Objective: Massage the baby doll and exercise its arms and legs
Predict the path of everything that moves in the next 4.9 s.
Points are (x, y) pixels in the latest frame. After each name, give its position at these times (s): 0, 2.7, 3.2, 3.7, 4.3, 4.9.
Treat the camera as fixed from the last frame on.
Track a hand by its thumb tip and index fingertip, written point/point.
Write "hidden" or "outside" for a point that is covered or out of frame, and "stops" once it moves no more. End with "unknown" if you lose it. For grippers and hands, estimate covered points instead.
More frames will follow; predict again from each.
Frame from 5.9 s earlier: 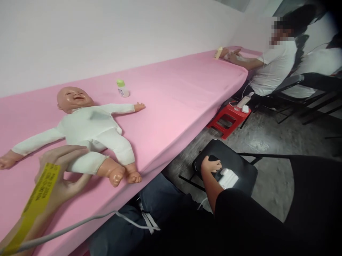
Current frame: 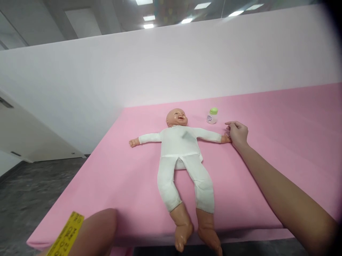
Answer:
baby doll in white outfit: (180, 151) (180, 151) (179, 150) (178, 150) (178, 150) (169, 148)
right hand: (230, 127)/(226, 124) (222, 122)/(218, 117) (201, 133)/(200, 133) (203, 129)/(201, 134) (207, 126)/(222, 116) (203, 125)/(204, 123)

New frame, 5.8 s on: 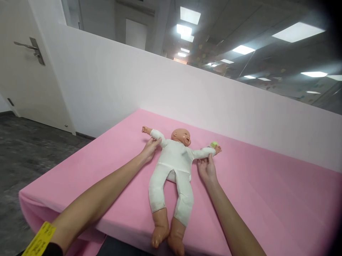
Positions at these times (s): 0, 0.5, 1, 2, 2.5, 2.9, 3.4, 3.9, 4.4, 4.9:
left hand: (163, 138)/(161, 137) (164, 141)/(162, 134) (163, 146)/(170, 141) (165, 147)/(170, 142) (164, 147)/(167, 143) (164, 140)/(162, 138) (166, 146)/(169, 139) (159, 138)/(158, 139) (162, 144)/(164, 139) (162, 146)/(167, 138)
right hand: (210, 152)/(206, 150) (200, 154)/(201, 149) (189, 160)/(186, 154) (188, 160)/(186, 155) (189, 160)/(188, 155) (195, 155)/(195, 152) (190, 158)/(190, 152) (199, 153)/(199, 152) (193, 156)/(193, 151) (190, 161)/(187, 154)

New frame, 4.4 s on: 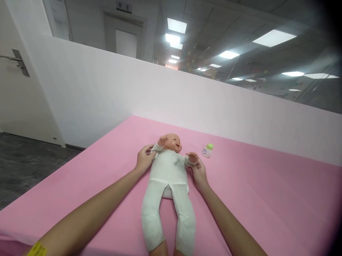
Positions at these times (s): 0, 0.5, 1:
right hand: (189, 161)/(189, 156) (187, 168)/(183, 160) (187, 169)/(183, 160)

